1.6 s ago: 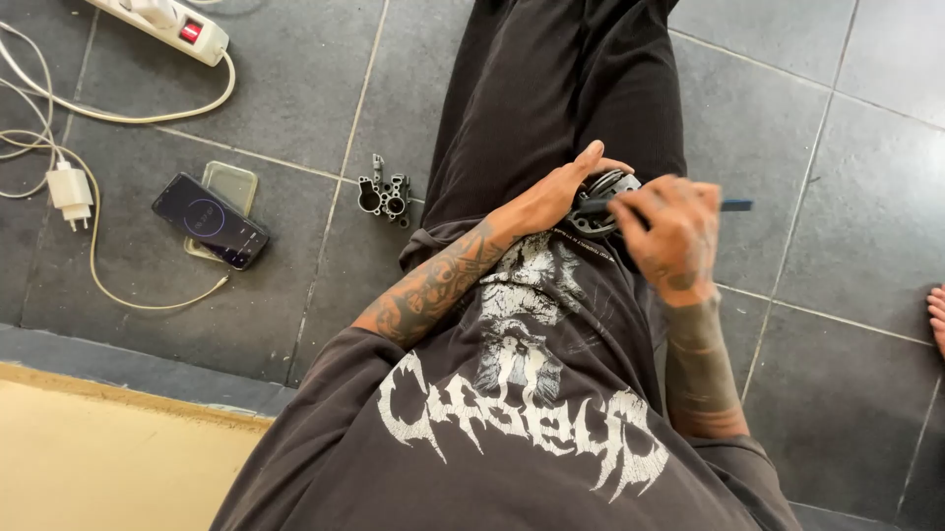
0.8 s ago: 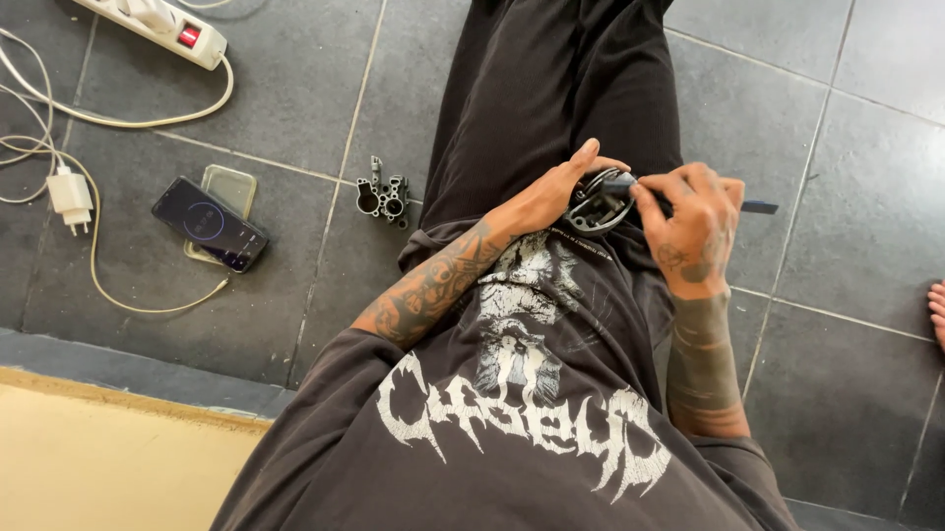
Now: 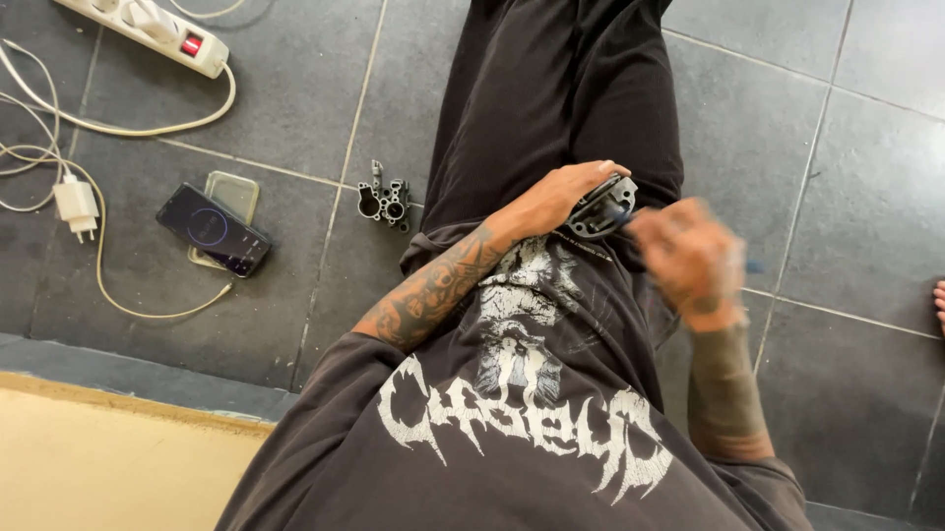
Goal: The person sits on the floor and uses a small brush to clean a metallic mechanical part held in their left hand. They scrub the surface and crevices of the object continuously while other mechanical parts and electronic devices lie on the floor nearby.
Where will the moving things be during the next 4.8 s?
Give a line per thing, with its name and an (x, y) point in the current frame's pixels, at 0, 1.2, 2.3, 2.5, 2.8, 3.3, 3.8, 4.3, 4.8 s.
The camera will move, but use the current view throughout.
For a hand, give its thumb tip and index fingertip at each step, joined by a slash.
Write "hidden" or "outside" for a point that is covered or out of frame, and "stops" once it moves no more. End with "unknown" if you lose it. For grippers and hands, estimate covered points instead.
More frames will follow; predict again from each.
silver metal mechanical housing: (602, 207) (600, 204) (605, 211) (602, 204) (602, 205) (603, 203) (601, 205) (600, 199) (583, 179)
small dark blue brush: (687, 240) (677, 197) (697, 221) (688, 227) (697, 202) (732, 164) (703, 188) (673, 195) (660, 179)
left hand: (619, 164)/(637, 170) (622, 159)/(644, 172) (622, 172)/(636, 167) (620, 166)/(634, 167) (613, 163)/(636, 168) (619, 158)/(640, 166) (615, 161)/(637, 167) (614, 166)/(636, 167) (578, 136)/(612, 134)
right hand: (640, 219)/(646, 220) (604, 212)/(610, 206) (644, 217)/(650, 210) (637, 224)/(640, 216) (636, 207)/(640, 201) (664, 170)/(675, 170) (648, 190)/(654, 184) (667, 187)/(665, 183) (647, 174)/(649, 168)

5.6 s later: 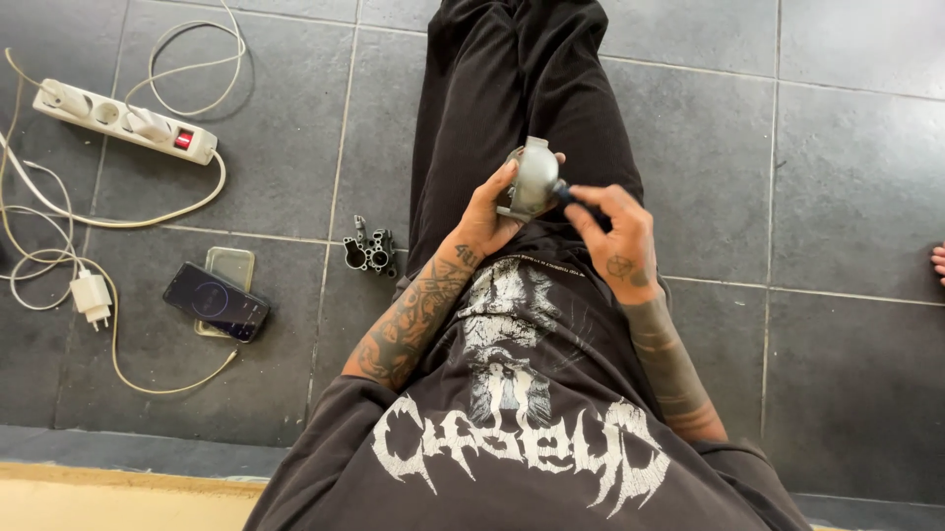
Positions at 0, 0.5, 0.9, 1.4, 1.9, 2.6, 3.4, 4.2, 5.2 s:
silver metal mechanical housing: (530, 178) (519, 183) (518, 182) (507, 195) (518, 199) (521, 196) (530, 197) stops
small dark blue brush: (585, 209) (574, 227) (569, 232) (579, 206) (576, 223) (567, 234) (578, 219) (569, 236) (579, 225)
left hand: (517, 156)/(545, 145) (499, 159)/(542, 158) (500, 160)/(532, 162) (496, 174)/(533, 151) (504, 164)/(549, 155) (514, 159)/(541, 155) (537, 153)/(548, 170) (533, 160)/(546, 176) (535, 163)/(546, 181)
right hand: (569, 204)/(570, 189) (551, 213)/(551, 198) (534, 227)/(534, 213) (546, 199)/(546, 184) (543, 218)/(542, 204) (537, 230)/(536, 217) (560, 209)/(562, 198) (536, 231)/(537, 219) (552, 213)/(555, 200)

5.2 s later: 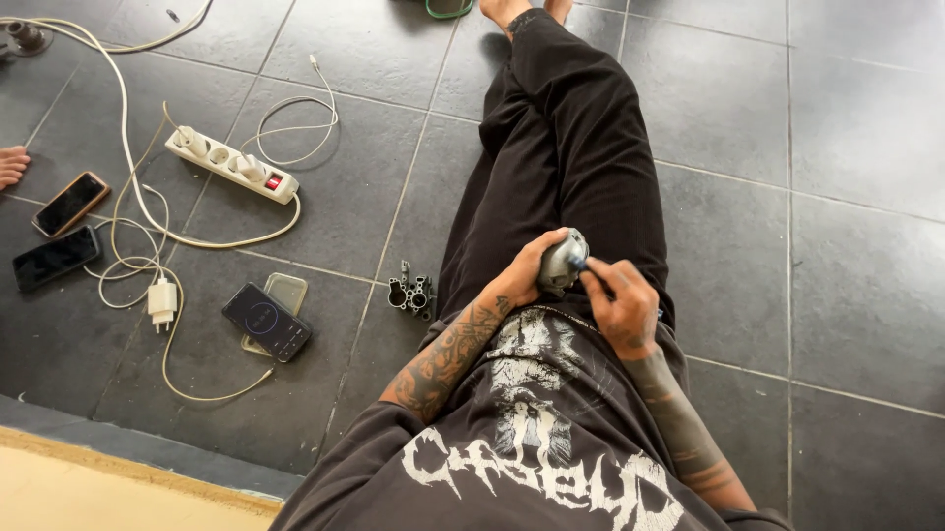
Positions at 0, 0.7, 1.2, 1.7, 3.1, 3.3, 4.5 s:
small dark blue brush: (607, 285) (599, 291) (607, 293) (620, 286) (627, 250) (610, 257) (607, 264)
left hand: (570, 230)/(577, 248) (568, 230)/(576, 248) (570, 230)/(576, 246) (574, 231)/(578, 250) (562, 216)/(573, 243) stops
right hand: (583, 272)/(587, 261) (574, 280)/(578, 268) (577, 281)/(580, 270) (598, 269)/(600, 261) (593, 241)/(595, 230) (580, 252)/(583, 242) (580, 254)/(583, 246)

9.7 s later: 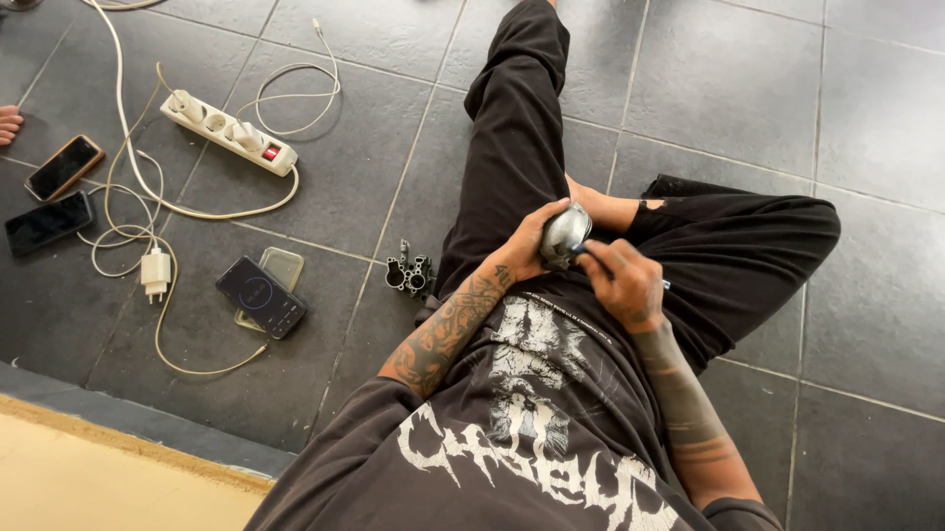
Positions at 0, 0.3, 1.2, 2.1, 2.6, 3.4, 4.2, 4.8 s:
right hand: (581, 256)/(585, 246) (584, 253)/(590, 243) (579, 256)/(584, 248) (588, 248)/(593, 239) (580, 254)/(584, 244) (590, 246)/(595, 235) (596, 241)/(601, 230) (595, 240)/(601, 232)

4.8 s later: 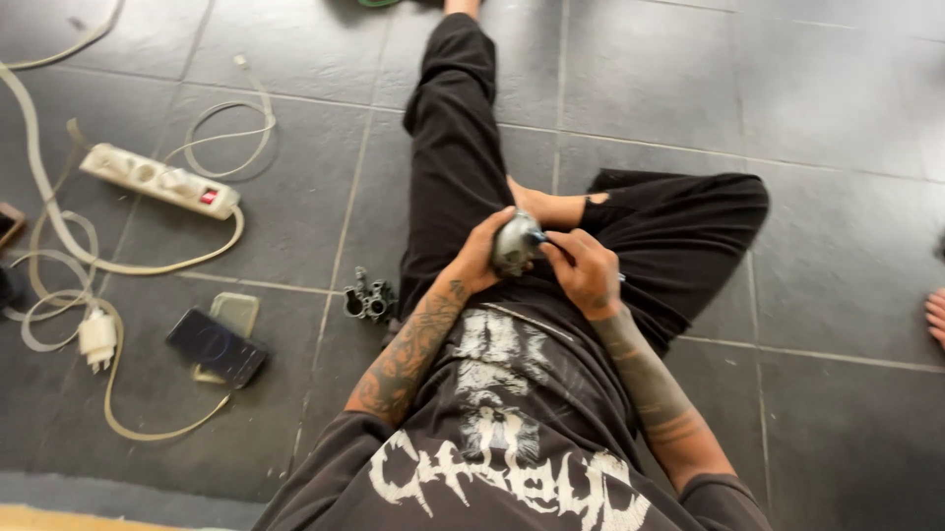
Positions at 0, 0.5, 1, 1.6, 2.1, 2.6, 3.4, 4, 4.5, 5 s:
right hand: (544, 243)/(548, 234) (536, 254)/(540, 244) (534, 263)/(537, 253) (533, 259)/(537, 249) (532, 265)/(532, 254) (544, 247)/(548, 237) (548, 240)/(553, 233) (549, 237)/(552, 229) (537, 251)/(539, 242) (534, 259)/(536, 248)

